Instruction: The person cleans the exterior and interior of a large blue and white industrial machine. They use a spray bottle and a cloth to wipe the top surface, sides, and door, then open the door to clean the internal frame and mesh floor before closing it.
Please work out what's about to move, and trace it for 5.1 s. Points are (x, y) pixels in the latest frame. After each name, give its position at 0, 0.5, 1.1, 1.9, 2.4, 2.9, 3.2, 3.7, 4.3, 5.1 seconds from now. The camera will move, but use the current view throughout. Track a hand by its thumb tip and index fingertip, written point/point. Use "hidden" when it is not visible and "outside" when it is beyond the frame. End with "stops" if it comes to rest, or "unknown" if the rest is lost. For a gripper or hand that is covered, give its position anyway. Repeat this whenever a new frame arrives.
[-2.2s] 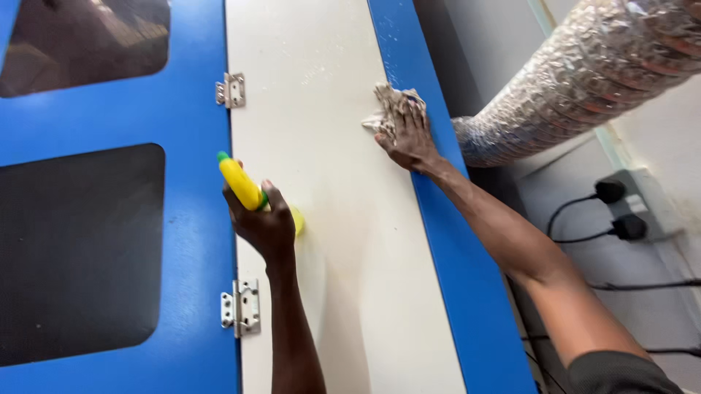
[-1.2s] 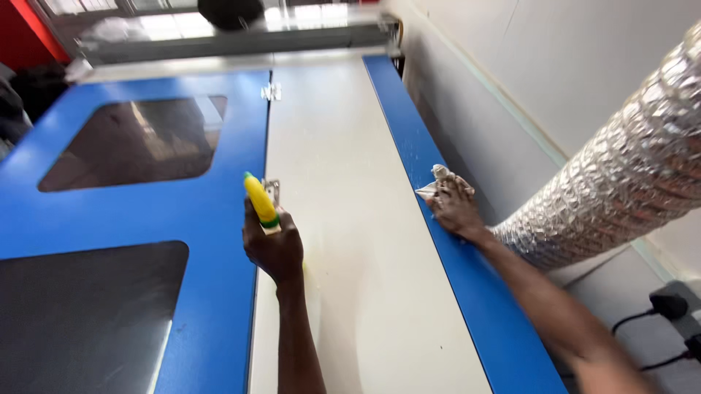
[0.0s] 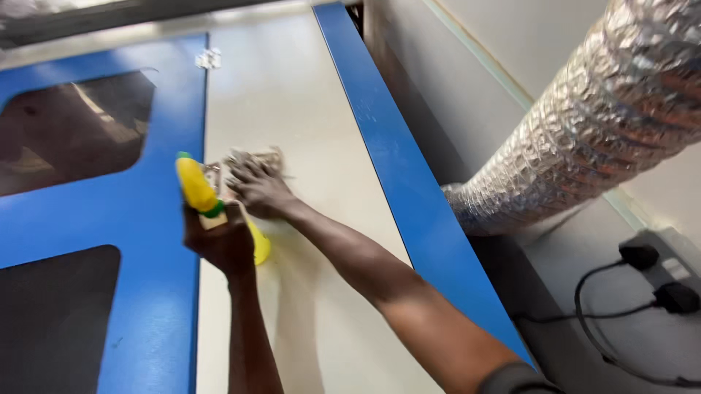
yellow spray bottle with green nozzle: (212, 207) (204, 204) (219, 196) (218, 188) (220, 186) (218, 185) (228, 185) (227, 183) (234, 180) (216, 186)
frayed off-white cleaning cloth: (255, 165) (385, 94) (367, 169) (416, 169) (370, 207) (401, 167) (306, 165) (379, 104) (376, 221) (381, 177)
left hand: (226, 197)/(190, 184) (223, 198)/(196, 192) (231, 193)/(188, 174) (236, 184)/(190, 168) (236, 181)/(193, 164) (230, 185)/(190, 167) (239, 184)/(207, 168) (240, 180)/(205, 165) (249, 178)/(211, 159) (236, 182)/(207, 168)
right hand: (216, 193)/(212, 176) (342, 102)/(357, 73) (334, 210)/(339, 169) (413, 160)/(410, 149) (377, 221)/(363, 191) (392, 169)/(387, 140) (283, 204)/(274, 171) (354, 105)/(362, 89) (363, 266)/(353, 232) (373, 205)/(362, 178)

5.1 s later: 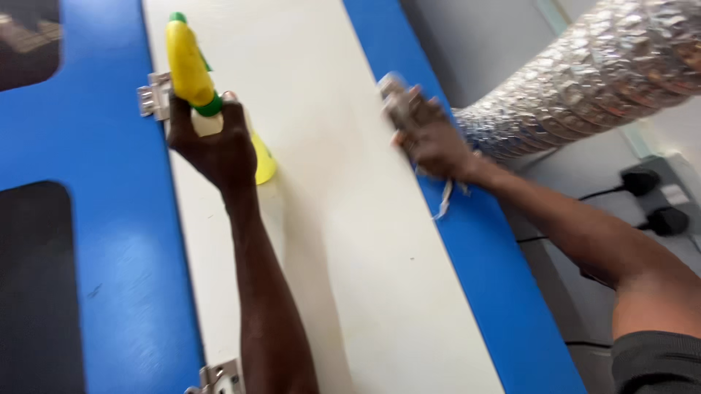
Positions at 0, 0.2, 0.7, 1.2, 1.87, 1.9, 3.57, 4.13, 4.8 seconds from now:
yellow spray bottle with green nozzle: (208, 105) (173, 113) (164, 107) (164, 117) (164, 96) (161, 96) (121, 115) (127, 99) (130, 113)
frayed off-white cleaning cloth: (403, 107) (394, 64) (269, 122) (426, 65) (251, 46) (255, 43) (212, 102) (360, 22) (386, 33)
left hand: (233, 102)/(196, 80) (194, 115)/(159, 90) (184, 114)/(165, 104) (180, 115)/(161, 109) (177, 86)/(161, 85) (175, 85)/(159, 87) (128, 104)/(87, 92) (133, 89)/(89, 77) (134, 103)/(106, 87)
right hand: (390, 139)/(380, 107) (355, 101)/(357, 63) (265, 163)/(229, 138) (393, 80)/(397, 42) (221, 72)/(216, 48) (231, 70)/(225, 47) (183, 113)/(158, 79) (340, 35)/(338, 3) (365, 48)/(375, 12)

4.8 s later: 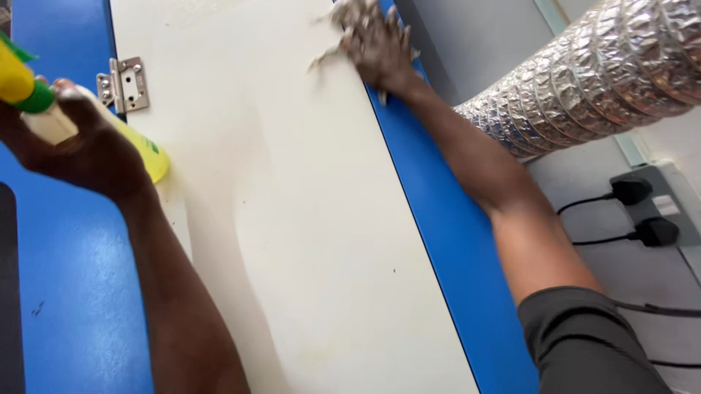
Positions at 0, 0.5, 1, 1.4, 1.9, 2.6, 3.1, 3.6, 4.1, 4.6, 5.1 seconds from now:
yellow spray bottle with green nozzle: (49, 112) (83, 113) (311, 301) (338, 377) outside outside outside outside outside (153, 387) (144, 378)
frayed off-white cleaning cloth: (361, 24) (409, 64) (463, 241) (491, 229) outside outside outside outside (316, 240) (440, 120) (195, 248)
left hand: (56, 100)/(11, 81) (83, 90)/(54, 79) (335, 282)/(281, 253) (360, 353)/(340, 340) outside outside outside outside outside (169, 365)/(119, 336) (165, 346)/(97, 323)
right hand: (339, 39)/outside (404, 48)/(407, 43) (435, 266)/(445, 226) (470, 235)/(493, 201) outside outside outside outside (266, 274)/(271, 220) (392, 126)/(418, 84) (167, 299)/(118, 267)

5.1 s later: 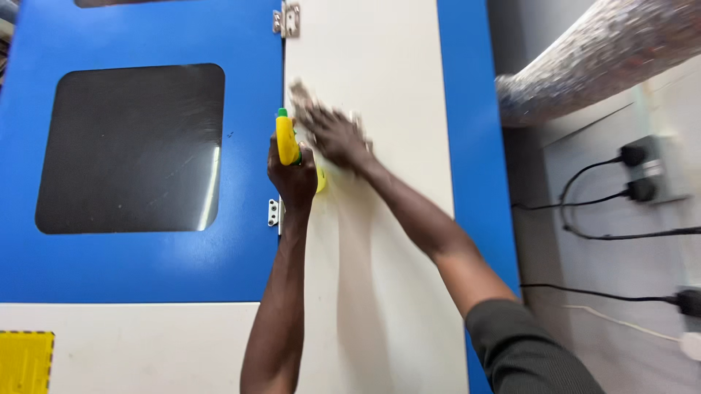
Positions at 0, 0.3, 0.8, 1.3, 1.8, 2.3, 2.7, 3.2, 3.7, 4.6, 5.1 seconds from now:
yellow spray bottle with green nozzle: (294, 155) (290, 253) outside outside outside outside outside outside outside outside outside
frayed off-white cleaning cloth: (319, 115) (383, 228) (297, 248) (315, 353) (3, 352) (76, 306) outside outside outside outside outside
left hand: (303, 146)/(285, 122) (299, 249)/(284, 231) outside/(103, 389) outside outside outside outside outside outside outside outside
right hand: (300, 139)/(286, 112) (378, 258)/(373, 238) (282, 274)/(284, 248) (282, 356)/(309, 330) (8, 388)/outside (60, 303)/(71, 292) outside outside outside outside outside

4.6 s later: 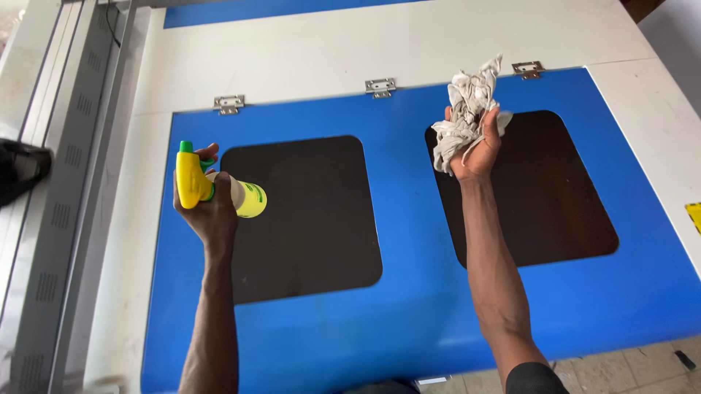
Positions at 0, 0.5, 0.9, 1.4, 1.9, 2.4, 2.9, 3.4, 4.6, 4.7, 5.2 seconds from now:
yellow spray bottle with green nozzle: (222, 189) (142, 91) (191, 91) (187, 86) (188, 80) (188, 80) (182, 76) (176, 71) (127, 108) (125, 107) (111, 108)
frayed off-white cleaning cloth: (468, 113) (409, 24) (304, 87) (374, 51) (259, 78) (339, 66) (218, 78) (417, 45) (236, 45) (210, 50) (181, 70)
left hand: (226, 183)/(213, 161) (148, 86)/(130, 66) (194, 86)/(186, 70) (189, 81)/(181, 63) (186, 70)/(180, 57) (188, 69)/(184, 55) (179, 63)/(173, 49) (175, 65)/(166, 49) (131, 107)/(122, 90) (130, 108)/(124, 89) (118, 108)/(109, 89)
right hand: (507, 103)/(482, 87) (392, 23)/(397, 4) (283, 101)/(286, 89) (344, 53)/(359, 47) (272, 91)/(252, 94) (316, 72)/(330, 57) (199, 97)/(194, 91) (393, 52)/(412, 40) (190, 69)/(211, 54) (153, 82)/(173, 60) unknown

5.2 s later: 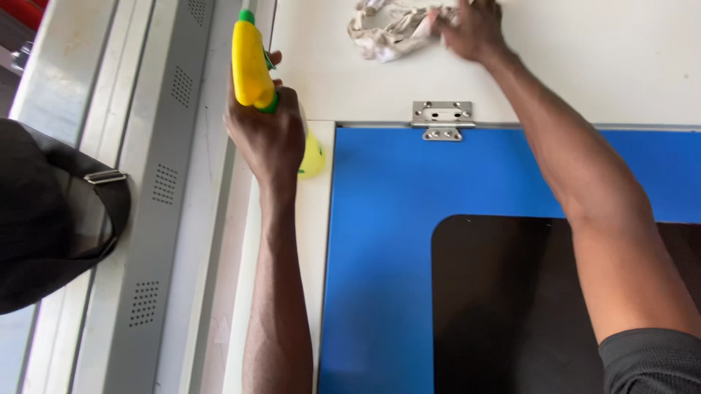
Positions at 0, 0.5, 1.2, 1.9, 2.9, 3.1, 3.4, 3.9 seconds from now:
yellow spray bottle with green nozzle: (269, 103) (272, 107) (297, 232) outside outside outside outside outside
frayed off-white cleaning cloth: (361, 29) (306, 62) (343, 165) outside outside outside outside outside
left hand: (280, 104)/(274, 62) (284, 97)/(279, 66) (319, 211)/(273, 180) outside outside outside outside outside

